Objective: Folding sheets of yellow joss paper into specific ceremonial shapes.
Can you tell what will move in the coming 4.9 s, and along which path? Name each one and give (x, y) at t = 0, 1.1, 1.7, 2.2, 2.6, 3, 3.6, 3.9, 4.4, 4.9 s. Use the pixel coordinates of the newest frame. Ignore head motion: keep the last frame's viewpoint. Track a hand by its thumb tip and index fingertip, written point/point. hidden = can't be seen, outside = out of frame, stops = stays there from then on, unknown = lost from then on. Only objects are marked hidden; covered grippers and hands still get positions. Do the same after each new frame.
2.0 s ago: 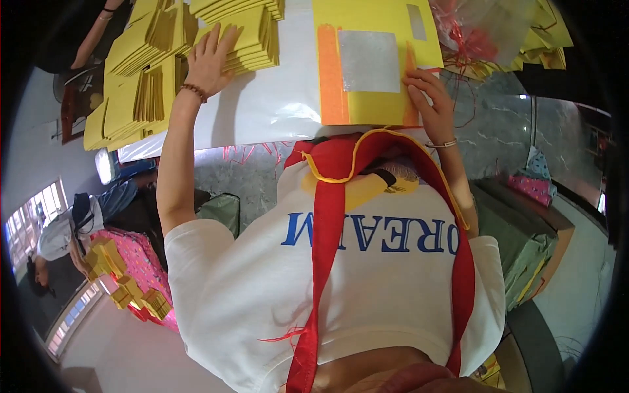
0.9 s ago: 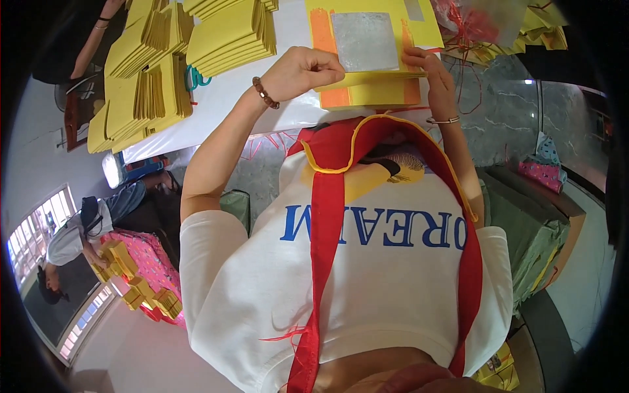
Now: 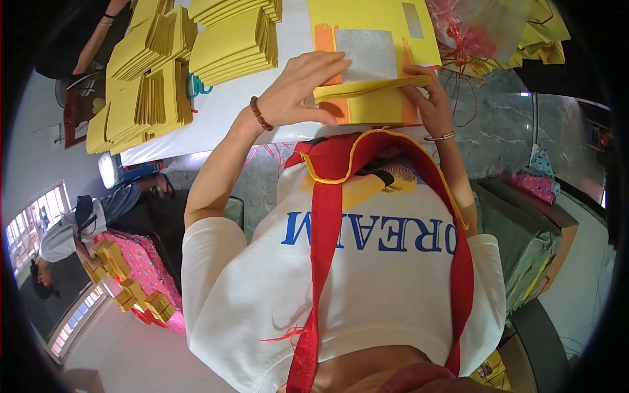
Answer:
first bunch of yellow joss paper with silver foil: (371, 84) (363, 64) (362, 64) (362, 61) (362, 61) (359, 61) (235, 21) (233, 33) (234, 38) (220, 38)
left hand: (336, 114)/(347, 64) (328, 80)/(327, 64) (327, 75)/(303, 41) (378, 106)/(388, 69) (375, 109)/(386, 71) (374, 100)/(383, 67) (219, 42)/(232, 17) (224, 52)/(235, 31) (234, 72)/(242, 39) (254, 63)/(258, 26)
right hand: (405, 88)/(405, 77) (401, 83)/(403, 66) (396, 77)/(400, 60) (396, 76)/(400, 57) (385, 119)/(383, 92) (393, 115)/(386, 93) (428, 89)/(423, 77) (426, 89)/(420, 79) (425, 89)/(421, 80) (408, 86)/(407, 77)

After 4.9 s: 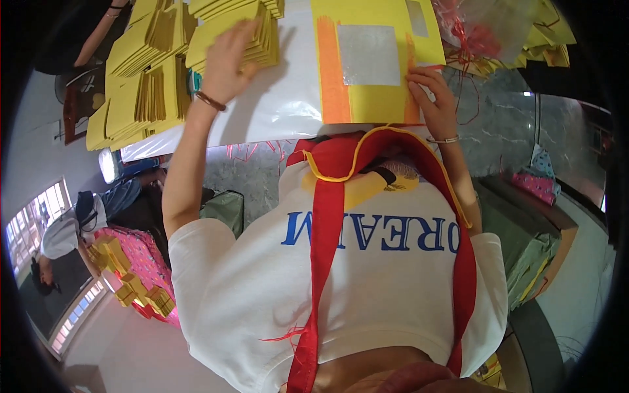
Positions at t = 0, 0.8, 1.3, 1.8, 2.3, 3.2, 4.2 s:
second bunch of yellow joss paper with silver foil: (368, 65) (372, 61) (372, 74) (377, 70) (378, 93) (364, 61) (371, 80)
left hand: (256, 60)/(260, 23) (345, 102)/(343, 98) (341, 85)/(343, 88) (332, 84)/(343, 64) (325, 101)/(331, 92) (327, 56)/(322, 53) (374, 92)/(376, 61)
right hand: (412, 85)/(411, 76) (417, 79)/(409, 74) (407, 95)/(406, 80) (411, 83)/(409, 69) (409, 117)/(409, 99) (403, 69)/(407, 52) (395, 105)/(390, 82)

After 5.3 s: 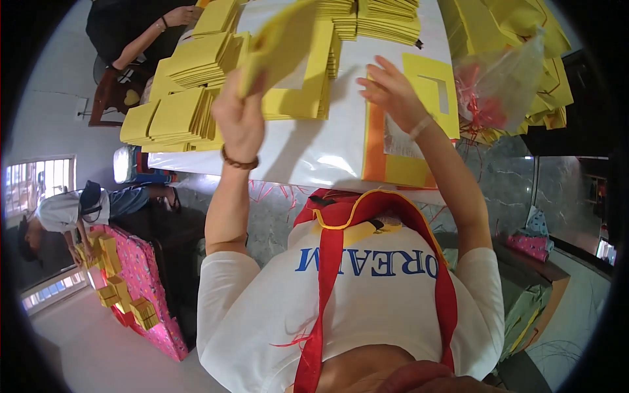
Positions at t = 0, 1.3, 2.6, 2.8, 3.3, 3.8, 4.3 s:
second bunch of yellow joss paper with silver foil: (279, 44) (277, 64) (288, 77) (290, 71) stops
bunch of yellow joss paper with gold foil and orange stripe: (298, 84) (392, 50) (411, 106) (414, 104) (485, 70) (438, 123) (452, 108)
left hand: (255, 80)/(258, 69) (263, 79)/(272, 58) (299, 112)/(301, 76) (302, 87)/(298, 64) (430, 77)/(428, 58) (417, 135)/(423, 120) (410, 92)/(397, 62)
right hand: (375, 70)/(373, 60) (456, 59)/(451, 54) (453, 129)/(450, 115) (447, 123)/(445, 108) (441, 95)/(449, 76) (477, 134)/(438, 122) (446, 111)/(423, 93)

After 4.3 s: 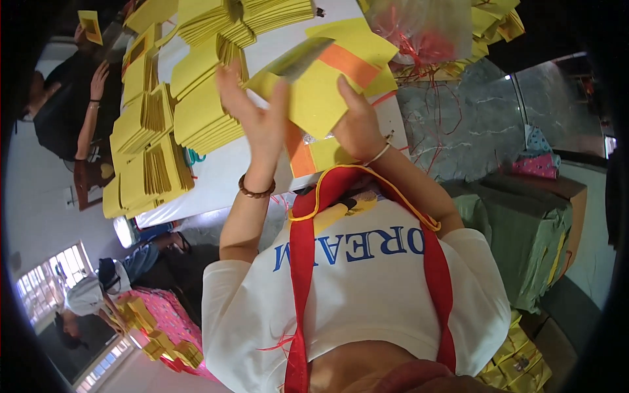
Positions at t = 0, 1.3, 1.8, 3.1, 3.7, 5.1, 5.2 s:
bunch of yellow joss paper with gold foil and orange stripe: (314, 79) (338, 86) (342, 86) (337, 86) (335, 82) (330, 84) (330, 84)
left hand: (287, 79)/(259, 58) (355, 83)/(331, 56) (351, 81)/(335, 63) (349, 88)/(342, 69) (357, 90)/(338, 64) (343, 89)/(324, 62) (343, 89)/(324, 63)
right hand: (343, 75)/(315, 67) (364, 61)/(332, 57) (359, 65)/(332, 69) (366, 64)/(328, 65) (354, 70)/(328, 68) (351, 70)/(339, 63) (351, 69)/(340, 64)

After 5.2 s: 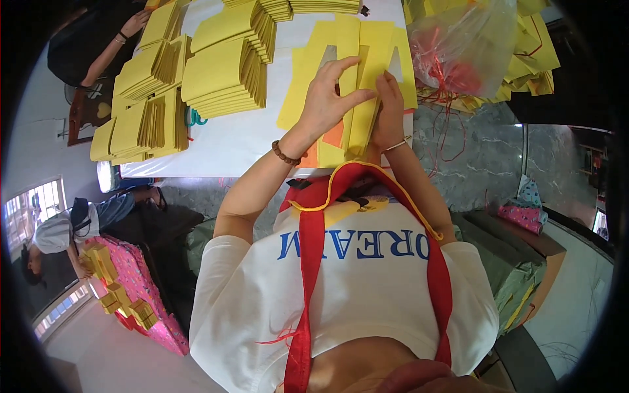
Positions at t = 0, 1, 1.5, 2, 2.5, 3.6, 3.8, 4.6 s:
bunch of yellow joss paper with gold foil and orange stripe: (355, 84) (352, 80) (349, 83) (351, 80) (348, 79) (344, 78) (343, 79) (322, 79)
left hand: (366, 94)/(356, 62) (364, 85)/(352, 62) (345, 75)/(340, 77) (359, 84)/(350, 64) (365, 95)/(349, 66) (349, 85)/(338, 64) (336, 82)/(332, 67) (342, 86)/(335, 66)
right hand: (381, 77)/(370, 68) (374, 79)/(367, 75) (373, 77)/(366, 76) (371, 76)/(364, 75) (371, 76)/(363, 74) (367, 77)/(359, 69) (365, 79)/(358, 75) (370, 73)/(348, 74)

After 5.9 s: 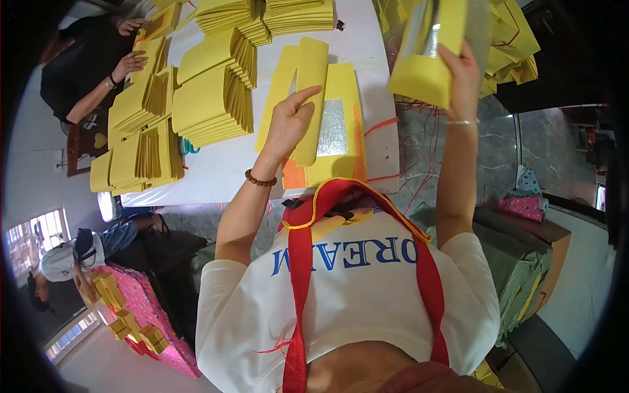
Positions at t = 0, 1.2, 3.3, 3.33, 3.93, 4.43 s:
bunch of yellow joss paper with gold foil and orange stripe: (300, 98) (347, 106) (355, 111) stops
left hand: (316, 105)/(322, 90) (373, 115)/(365, 100) (359, 112)/(352, 112) (359, 113)/(352, 112) (359, 110)/(355, 112) (367, 115)/(362, 112)
right hand: (443, 49)/(439, 34) (354, 138)/(370, 93) (378, 111)/(372, 113) stops

